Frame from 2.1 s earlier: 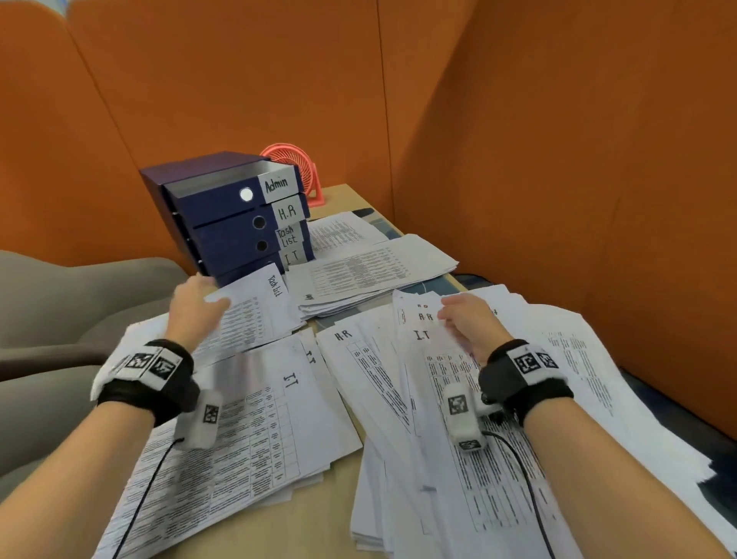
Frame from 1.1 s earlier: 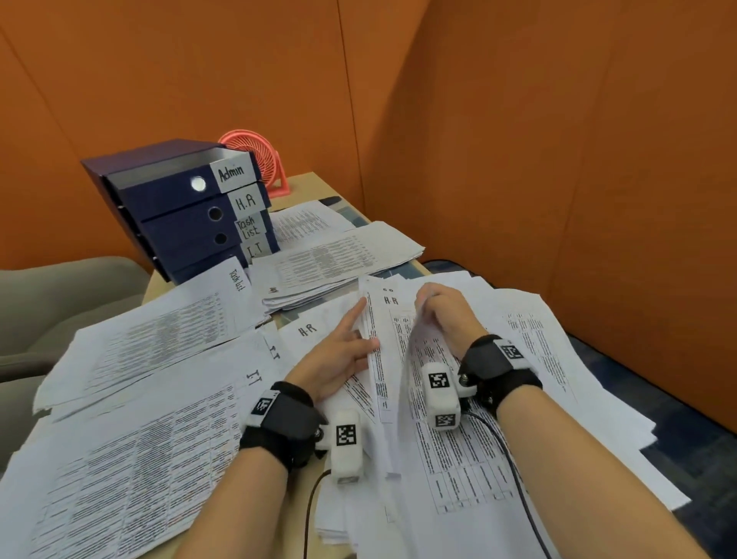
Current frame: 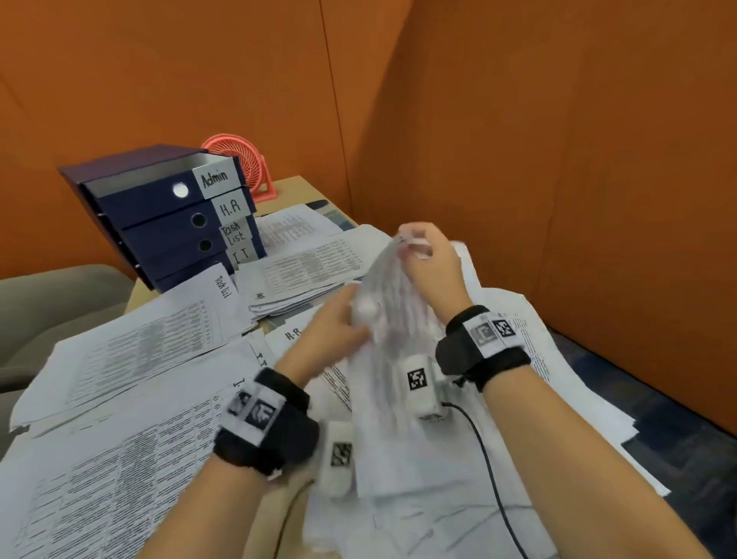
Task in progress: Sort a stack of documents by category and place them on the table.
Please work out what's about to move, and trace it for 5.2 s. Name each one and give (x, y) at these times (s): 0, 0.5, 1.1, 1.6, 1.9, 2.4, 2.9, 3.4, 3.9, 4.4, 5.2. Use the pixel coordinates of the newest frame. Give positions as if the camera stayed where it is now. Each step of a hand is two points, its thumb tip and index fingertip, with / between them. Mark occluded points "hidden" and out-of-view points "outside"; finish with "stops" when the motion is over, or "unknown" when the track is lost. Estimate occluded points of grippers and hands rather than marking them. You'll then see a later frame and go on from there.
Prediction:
printed sheet marked I.T: (403, 363) (216, 406) (139, 456) stops
printed sheet marked Task List: hidden hidden (458, 388) (448, 320) (393, 241) (333, 236) (152, 315) (148, 331) stops
bunch of sheets marked H.R: (410, 388) (410, 388) (410, 388) (410, 388) (410, 388) (410, 388) (410, 388) (410, 388) (399, 373) (391, 371) (391, 369)
left hand: (374, 328)/(377, 291) (219, 327)/(212, 316) (364, 330)/(361, 309) (422, 330)/(420, 311) (351, 255)/(322, 249) (316, 302)/(315, 291) (155, 360)/(112, 361) (352, 320)/(352, 310) (392, 317)/(403, 307) (377, 304)/(389, 297) (396, 314)/(395, 296)
right hand: (398, 248)/(401, 231) (399, 331)/(419, 296) (448, 288)/(448, 278) (491, 275)/(544, 253) (445, 255)/(445, 262) (337, 303)/(343, 285) (356, 363)/(367, 305) (409, 298)/(412, 286) (375, 308)/(396, 272) (427, 298)/(425, 249) (393, 282)/(399, 293)

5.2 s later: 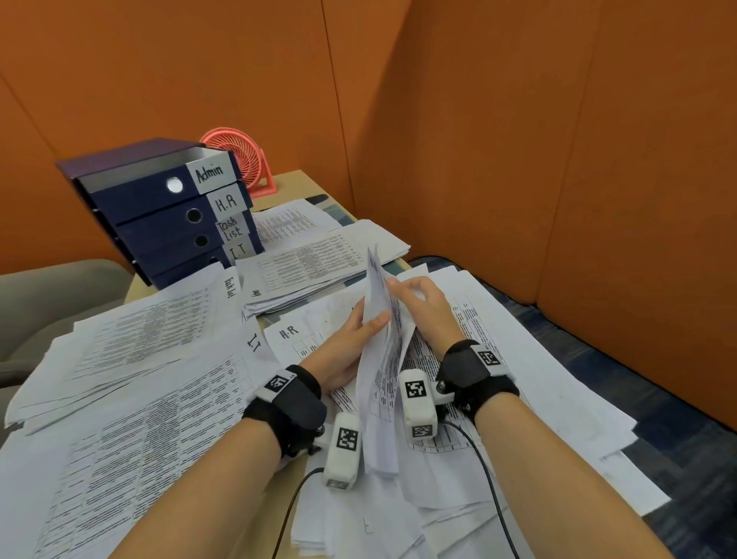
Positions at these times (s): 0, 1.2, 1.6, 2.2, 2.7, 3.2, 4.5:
bunch of sheets marked H.R: (386, 369) (395, 367) (393, 367) (420, 354) (422, 352) (412, 306) (364, 221)
left hand: (391, 313)/(391, 294) (403, 326)/(393, 298) (380, 303)/(399, 310) (391, 321)/(401, 317) (432, 321)/(391, 296) (360, 276)/(370, 287) (313, 254)/(309, 255)
right hand: (388, 280)/(395, 290) (383, 287)/(405, 270) (399, 283)/(405, 279) (422, 306)/(416, 293) (424, 301)/(421, 297) (444, 245)/(477, 231) (391, 267)/(392, 252)

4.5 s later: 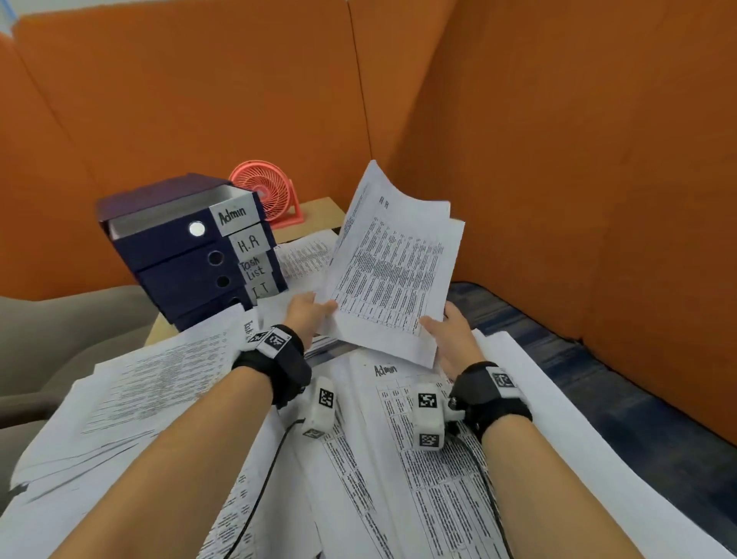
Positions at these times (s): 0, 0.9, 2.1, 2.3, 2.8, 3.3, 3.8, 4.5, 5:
bunch of sheets marked H.R: (391, 267) (410, 283) (425, 332) (422, 336) (427, 343) stops
stack of sheets marked I.T: (236, 496) (236, 496) (236, 496) (137, 509) (105, 522) (116, 519) (106, 525) (156, 509) (172, 506)
left hand: (335, 303)/(332, 302) (371, 283)/(360, 250) unknown
right hand: (421, 320)/(422, 302) (436, 284)/(443, 254) (421, 360)/(420, 351) (417, 360)/(411, 348) stops

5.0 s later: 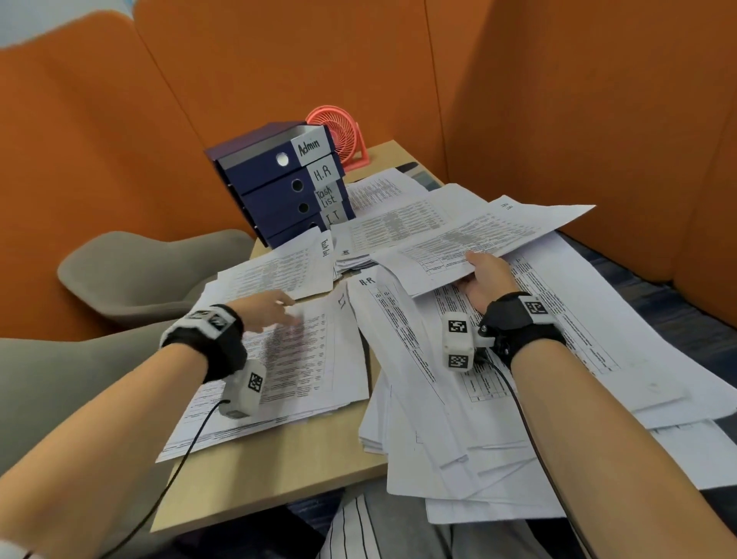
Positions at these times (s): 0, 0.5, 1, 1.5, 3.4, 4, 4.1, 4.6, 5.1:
bunch of sheets marked H.R: (472, 242) (472, 242) (472, 241) (475, 242) (288, 348) (243, 365) stops
stack of sheets marked I.T: (276, 369) (277, 377) (269, 399) (254, 319) (221, 146) (217, 147) (231, 155) (335, 125) (432, 163)
left hand: (300, 318)/(292, 308) (316, 348)/(302, 309) (294, 353)/(285, 335) (236, 255)/(233, 228) (118, 155)/(103, 142) (68, 135)/(46, 105) (83, 146)/(66, 120) (223, 104)/(216, 77) (379, 217)/(377, 220)
right hand: (463, 258)/(460, 254) (460, 258)/(459, 254) (460, 258)/(460, 251) (462, 258)/(462, 248) (292, 368)/(278, 376) (260, 313)/(244, 331) (287, 260)/(276, 265) (374, 132)/(374, 108) (456, 201)/(454, 190)

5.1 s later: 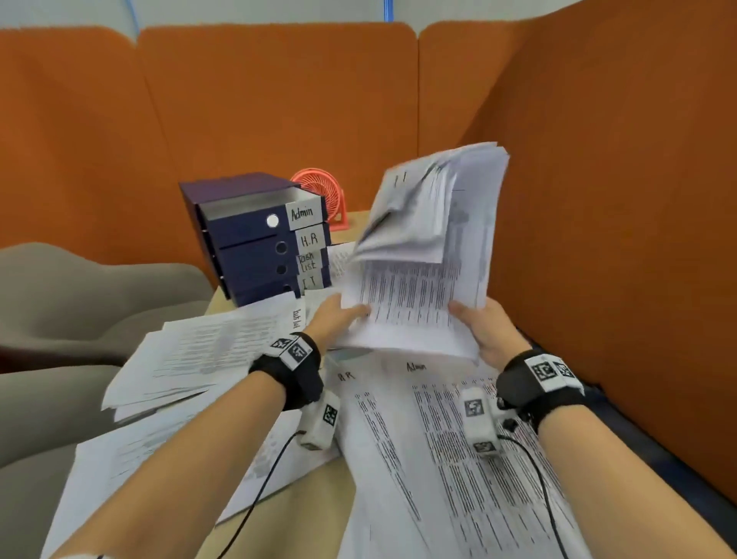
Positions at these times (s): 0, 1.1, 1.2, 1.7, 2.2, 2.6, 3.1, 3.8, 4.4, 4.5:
stack of sheets marked I.T: (420, 254) (360, 260) stops
bunch of sheets marked Admin: (478, 461) (478, 461) (478, 461) (478, 461) (464, 453) (418, 443) stops
left hand: (371, 304)/(365, 304) (386, 262)/(378, 264) (408, 281)/(404, 286) (398, 389)/(397, 377) (399, 393)/(401, 371) (388, 395)/(393, 355) (386, 370)/(391, 354) (387, 375)/(353, 335) (415, 406)/(405, 360) (399, 378)/(383, 356)
right hand: (450, 305)/(448, 292) (467, 309)/(459, 312) (472, 301)/(466, 303) (420, 365)/(432, 364) (424, 347)/(443, 329) (385, 368)/(404, 330) (409, 345)/(411, 353) (434, 333)/(418, 335) (403, 357)/(410, 369) (426, 360)/(432, 365)

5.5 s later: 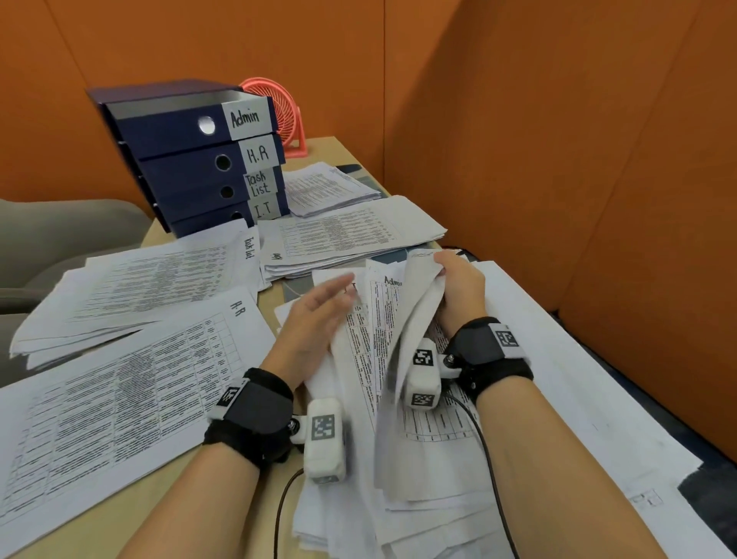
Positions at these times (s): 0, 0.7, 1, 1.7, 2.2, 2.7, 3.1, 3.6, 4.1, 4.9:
bunch of sheets marked Admin: (405, 369) (401, 337) (397, 347) (390, 345) (397, 348) (393, 355) (322, 258) (301, 229) (347, 211) (339, 234)
printed sheet marked I.T: (395, 393) (395, 393) (395, 393) (395, 393) (395, 393) (395, 393) (395, 393) (395, 393) (395, 393) (416, 396)
left hand: (353, 303)/(353, 277) (339, 318)/(362, 286) (341, 307)/(337, 275) (338, 303)/(334, 275) (380, 322)/(388, 300) (370, 307)/(345, 283) (270, 293)/(265, 283) (282, 288)/(270, 272) (305, 297)/(299, 285) (363, 313)/(352, 289)
right hand: (430, 263)/(430, 263) (479, 226)/(489, 231) (422, 254)/(418, 245) (438, 264)/(450, 266) (401, 234)/(397, 245) (388, 238)/(391, 229) (475, 186)/(468, 205) (313, 335)/(294, 309) (380, 241)/(372, 247) (362, 279)/(360, 283)

